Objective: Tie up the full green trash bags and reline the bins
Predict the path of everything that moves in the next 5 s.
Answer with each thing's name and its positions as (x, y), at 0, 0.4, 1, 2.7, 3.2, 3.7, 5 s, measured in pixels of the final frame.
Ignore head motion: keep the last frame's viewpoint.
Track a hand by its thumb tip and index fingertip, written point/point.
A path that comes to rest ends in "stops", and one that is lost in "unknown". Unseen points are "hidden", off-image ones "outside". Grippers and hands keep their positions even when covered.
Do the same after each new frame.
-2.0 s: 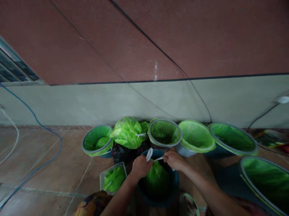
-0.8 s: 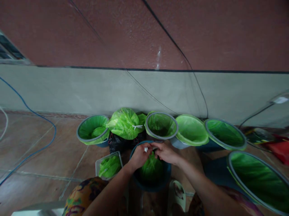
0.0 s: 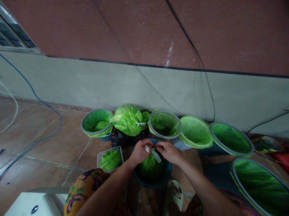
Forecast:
full green trash bag with white drawstring: (151, 166) (153, 168) (153, 167) (152, 164) (149, 151) (132, 115) (132, 115)
right hand: (157, 148)/(153, 149) (151, 147)/(153, 151) (156, 146)/(156, 148) (154, 154)/(151, 144) (154, 128)/(151, 123) (135, 119)/(142, 109) (134, 118)/(137, 112)

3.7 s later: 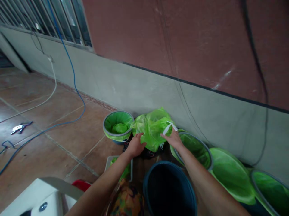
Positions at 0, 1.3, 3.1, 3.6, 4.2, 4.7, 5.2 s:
empty green bin liner: hidden (121, 168) (164, 151) (208, 208) outside outside outside
left hand: (145, 142)/(144, 133) (115, 160)/(115, 156) unknown
right hand: (160, 133)/(169, 124) (155, 129)/(160, 124) (169, 146)/(172, 152) (167, 210)/(156, 204) outside outside outside

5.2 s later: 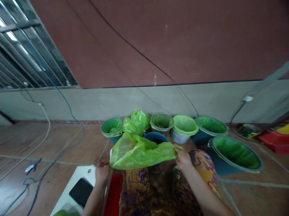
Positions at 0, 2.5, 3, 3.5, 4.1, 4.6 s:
empty green bin liner: (141, 152) (137, 172) (139, 162) (139, 155) (149, 139) (150, 124)
left hand: (109, 165)/(108, 159) (127, 143)/(126, 133) unknown
right hand: (174, 148)/(175, 145) (156, 145)/(157, 145) (163, 137)/(165, 139) (170, 128)/(170, 132) (134, 132)/(135, 129) (179, 131)/(172, 126)

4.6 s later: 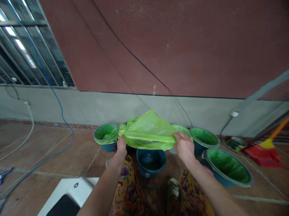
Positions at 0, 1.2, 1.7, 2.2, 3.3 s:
empty green bin liner: (149, 133) (162, 138) (155, 145) (155, 150) (153, 150)
left hand: (122, 135)/(125, 135) (127, 144)/(128, 142) (121, 148)/(120, 145) (128, 149)/(128, 148) (117, 144)/(117, 139)
right hand: (178, 142)/(172, 136) (191, 152)/(189, 142) (193, 157)/(191, 152) (184, 156)/(183, 154) (192, 154)/(189, 149)

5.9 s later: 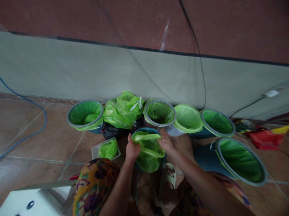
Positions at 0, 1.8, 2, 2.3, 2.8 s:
left hand: (138, 143)/(130, 134) (142, 153)/(143, 149) (137, 148)/(139, 149) (139, 141)/(140, 140) unknown

